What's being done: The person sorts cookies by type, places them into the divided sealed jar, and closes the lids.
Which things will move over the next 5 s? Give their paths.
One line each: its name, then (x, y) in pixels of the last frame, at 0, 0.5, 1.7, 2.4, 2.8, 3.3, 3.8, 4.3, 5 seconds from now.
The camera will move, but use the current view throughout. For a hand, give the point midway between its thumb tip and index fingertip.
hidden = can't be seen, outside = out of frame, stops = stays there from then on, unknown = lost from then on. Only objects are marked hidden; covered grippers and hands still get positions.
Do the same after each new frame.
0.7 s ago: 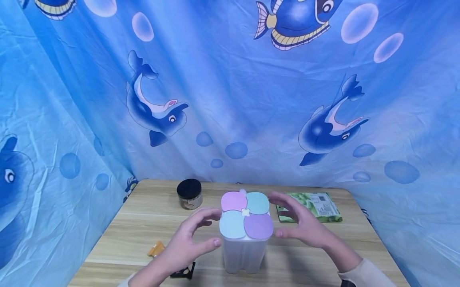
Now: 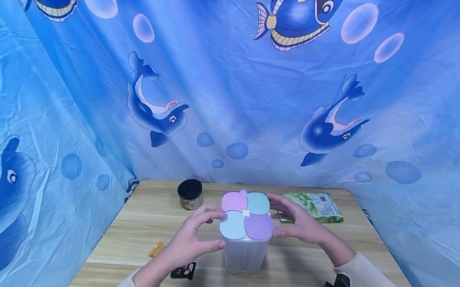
light blue flip lid: (233, 225) (233, 225) (230, 226) (229, 224) (232, 219) (241, 211) stops
left hand: (222, 231) (223, 230) (218, 225) (215, 229) (217, 214) (228, 203) stops
right hand: (266, 213) (265, 213) (262, 214) (261, 214) (261, 214) (261, 214) (260, 213) (245, 223) (243, 223)

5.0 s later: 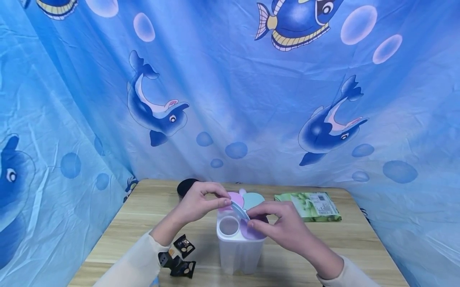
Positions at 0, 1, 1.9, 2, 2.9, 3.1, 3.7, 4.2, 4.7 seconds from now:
black cookie packet: (184, 246) (184, 246) (185, 248) (185, 248) (185, 246) (185, 246) (182, 246) (190, 222) (203, 208)
left hand: (226, 202) (191, 218) (180, 244) (180, 244) (178, 244) (178, 244) (174, 240) (180, 217) (189, 204)

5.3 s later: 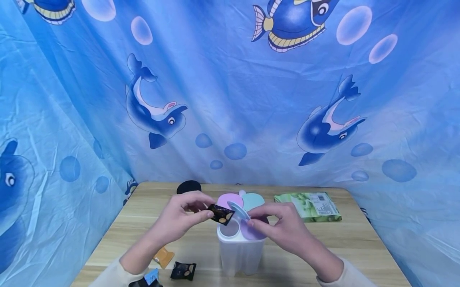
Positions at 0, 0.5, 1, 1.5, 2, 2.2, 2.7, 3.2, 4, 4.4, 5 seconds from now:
black cookie packet: (221, 214) (230, 226) (232, 229) hidden hidden hidden hidden hidden hidden hidden hidden
orange cookie packet: (163, 257) (163, 257) (163, 257) (163, 257) (163, 257) (163, 257) (163, 257) (164, 255) (162, 254) (162, 254) (161, 243)
left hand: (210, 211) (222, 222) (229, 230) (225, 231) (195, 228) (181, 232) (158, 250) (157, 251) (157, 252) (156, 253) (156, 241)

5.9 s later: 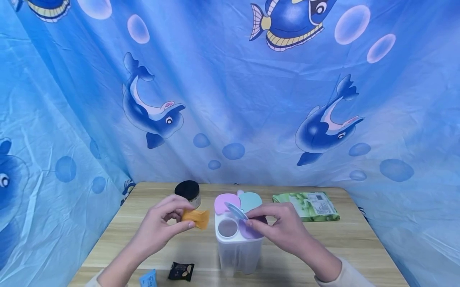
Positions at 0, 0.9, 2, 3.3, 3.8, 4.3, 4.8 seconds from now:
orange cookie packet: (196, 218) (223, 222) (230, 228) hidden hidden hidden hidden
left hand: (190, 219) (217, 220) (223, 231) (189, 232) (183, 263) (183, 270) (182, 273)

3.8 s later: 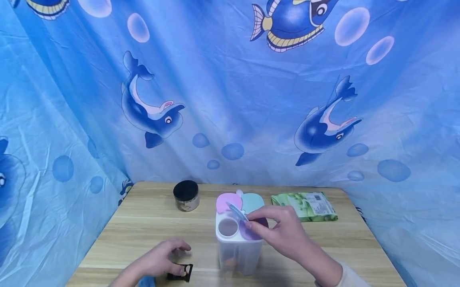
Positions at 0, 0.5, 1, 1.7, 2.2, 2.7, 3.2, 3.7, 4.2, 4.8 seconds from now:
black cookie packet: (180, 273) (181, 271) (181, 270) (176, 266) (183, 247) (198, 220) (222, 218) (229, 226) (230, 230) hidden
left hand: (182, 263) (182, 271) (181, 274) (176, 266) (182, 244) (193, 214) (211, 214) (219, 225) (223, 229) (224, 227)

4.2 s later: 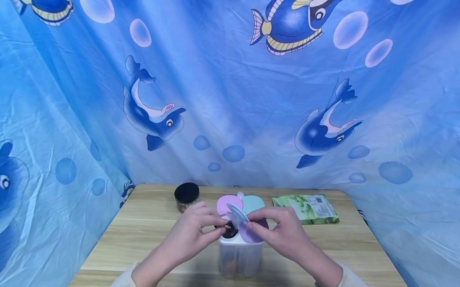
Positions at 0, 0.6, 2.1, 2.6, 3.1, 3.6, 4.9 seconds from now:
blue cookie packet: (149, 284) (149, 284) (149, 284) (151, 280) (150, 279) (154, 275) (220, 220)
left hand: (223, 231) (224, 228) (148, 275) (146, 280) (143, 281) (147, 269) (208, 220)

